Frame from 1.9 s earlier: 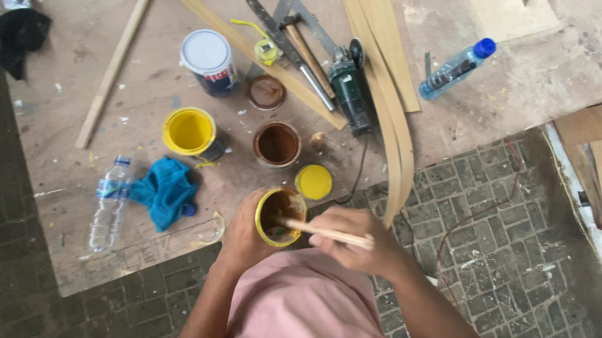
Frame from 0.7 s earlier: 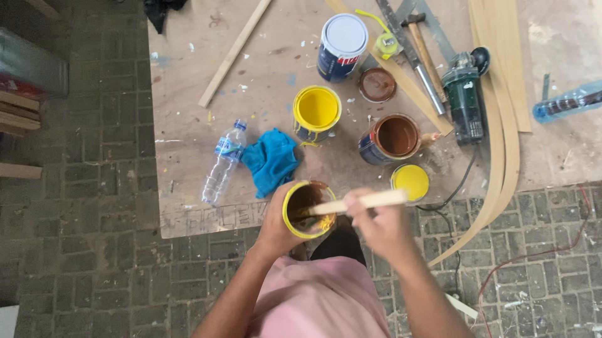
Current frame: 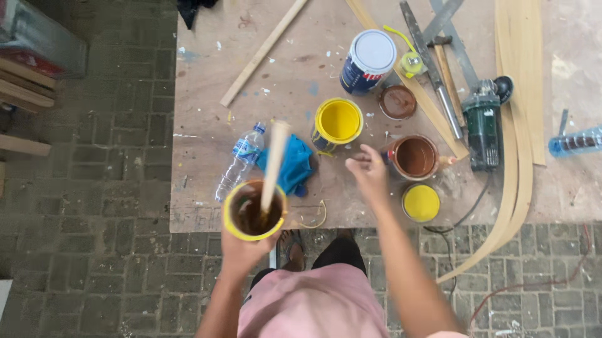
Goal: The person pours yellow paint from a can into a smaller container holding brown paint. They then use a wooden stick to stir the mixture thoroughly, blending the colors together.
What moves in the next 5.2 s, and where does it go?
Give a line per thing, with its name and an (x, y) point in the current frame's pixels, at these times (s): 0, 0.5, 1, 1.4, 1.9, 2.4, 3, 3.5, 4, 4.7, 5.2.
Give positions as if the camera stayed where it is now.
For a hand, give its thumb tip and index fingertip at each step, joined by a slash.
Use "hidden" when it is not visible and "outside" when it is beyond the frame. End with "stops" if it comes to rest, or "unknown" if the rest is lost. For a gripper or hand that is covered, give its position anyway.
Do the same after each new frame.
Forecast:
yellow-rimmed plastic mixing container: (255, 210) (203, 229) (217, 224) (265, 200) (323, 205) (332, 212) (332, 213) (329, 216) (331, 217) (329, 214) (316, 198)
wooden stirring stick: (274, 169) (178, 186) (176, 182) (236, 157) (313, 166) (332, 169) (331, 166) (329, 169) (332, 172) (322, 163) (382, 153)
open can of yellow paint: (337, 125) (338, 124) (350, 131) (396, 180) (414, 205) (395, 206) (393, 205) (387, 205) (393, 205) (401, 214) (391, 217)
left hand: (292, 225)/(258, 187) (231, 258)/(175, 211) (249, 245)/(190, 208) (305, 226)/(255, 173) (348, 229)/(312, 178) (356, 236)/(324, 185) (355, 238)/(321, 185) (353, 239)/(320, 188) (354, 239)/(322, 189) (360, 233)/(314, 186) (336, 208)/(314, 167)
right hand: (348, 161)/(363, 146) (322, 146)/(365, 115) (332, 156)/(380, 122) (378, 217)/(418, 167) (395, 241)/(454, 163) (381, 233)/(434, 177) (381, 227)/(438, 182) (374, 234)/(437, 182) (385, 219)/(448, 181) (371, 239)/(458, 187) (377, 240)/(436, 181)

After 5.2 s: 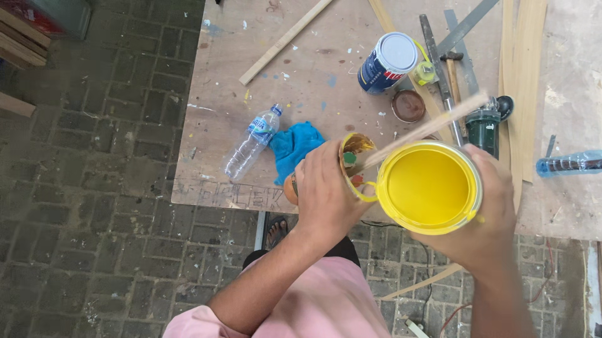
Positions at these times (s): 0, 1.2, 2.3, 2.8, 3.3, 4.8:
yellow-rimmed plastic mixing container: (346, 172) (313, 210) (331, 215) (339, 213) (342, 209) (348, 212)
wooden stirring stick: (419, 133) (286, 194) (393, 249) (414, 249) (416, 240) (420, 237)
open can of yellow paint: (429, 188) (367, 153) stops
left hand: (364, 185)/(350, 141) (331, 237)/(304, 180) (349, 237)/(340, 190) (358, 232)/(351, 188) (355, 236)/(348, 182) (364, 233)/(363, 189)
right hand: (401, 217)/(475, 157) (346, 170)/(390, 154) (368, 239)/(361, 231) (382, 228)/(380, 221) (384, 213)/(384, 216) (392, 219)/(382, 213)

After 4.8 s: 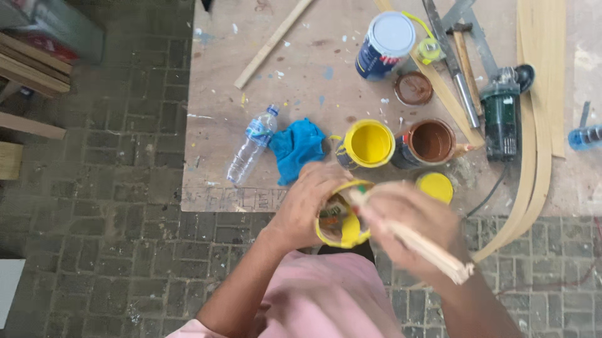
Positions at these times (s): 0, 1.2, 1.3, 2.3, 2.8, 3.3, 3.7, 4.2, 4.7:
yellow-rimmed plastic mixing container: (339, 209) (331, 175) (331, 174) (344, 199) (351, 206) (348, 191) (361, 197) (361, 196) (356, 196)
wooden stirring stick: (404, 235) (418, 257) (422, 255) (406, 262) (405, 259) (370, 204) (391, 212) (390, 215) (386, 211)
left hand: (358, 230)/(351, 185) (335, 169)/(346, 154) (342, 176)/(345, 150) (357, 217)/(360, 174) (364, 233)/(359, 177) (359, 208)/(345, 173) (369, 218)/(366, 178) (365, 219)/(363, 177) (363, 218)/(361, 176)
right hand: (373, 218)/(366, 210) (461, 314)/(448, 286) (475, 312)/(458, 290) (384, 251)/(384, 241) (374, 242)/(370, 237) (361, 200)/(354, 198) (380, 201)/(375, 206) (378, 206)/(373, 208) (373, 204)/(370, 202)

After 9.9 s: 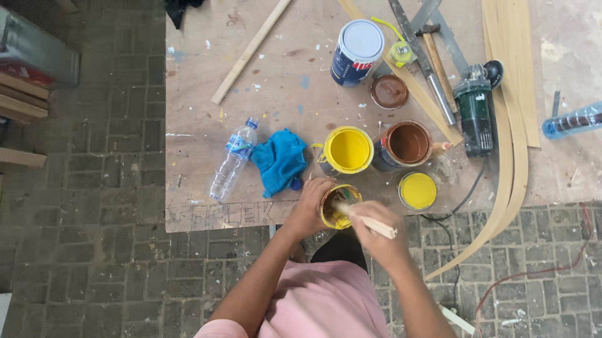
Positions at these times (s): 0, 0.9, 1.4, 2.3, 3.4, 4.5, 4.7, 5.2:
yellow-rimmed plastic mixing container: (339, 206) (338, 206) (329, 202) (324, 203) (324, 204) (339, 209) stops
wooden stirring stick: (364, 220) (369, 212) (358, 211) (340, 217) (348, 207) (397, 248) (399, 259) (402, 261)
left hand: (346, 225)/(338, 187) (345, 224)/(336, 187) (335, 220)/(327, 183) (328, 215)/(321, 183) (329, 213)/(322, 183) (335, 212)/(341, 189) (337, 215)/(339, 187) (335, 215)/(334, 181)
right hand: (353, 215)/(350, 214) (358, 204)/(354, 204) (348, 205)/(344, 206) (326, 214)/(324, 212) (339, 202)/(334, 200) (395, 252)/(392, 245) (399, 265)/(395, 260) (401, 265)/(397, 262)

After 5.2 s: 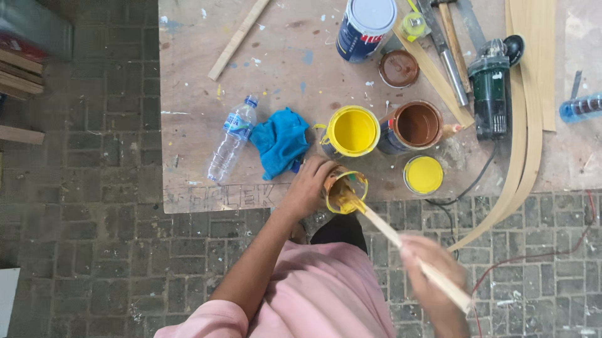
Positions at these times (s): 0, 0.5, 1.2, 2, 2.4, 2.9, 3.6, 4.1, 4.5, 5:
yellow-rimmed plastic mixing container: (342, 189) (342, 189) (342, 186) (341, 178) (346, 181) (326, 206) (312, 203) (319, 203) (313, 201) (314, 198)
wooden stirring stick: (405, 249) (370, 211) (366, 198) (370, 192) (420, 213) (385, 265) (367, 260) (380, 254) (376, 247) (368, 246)
left hand: (337, 199)/(337, 164) (337, 203)/(337, 167) (338, 200)/(337, 163) (339, 191)/(331, 156) (333, 211)/(329, 164) (293, 160)/(311, 169) (273, 161)/(283, 163) (286, 158)/(296, 161) (277, 156)/(285, 159) (274, 157)/(283, 158)
right hand: (405, 253)/(401, 250) (355, 207)/(353, 205) (355, 190)/(350, 190) (360, 187)/(358, 188) (398, 208)/(391, 198) (361, 274)/(359, 256) (360, 259)/(351, 254) (372, 255)/(365, 247) (369, 247)/(362, 243) (359, 248)/(352, 242)

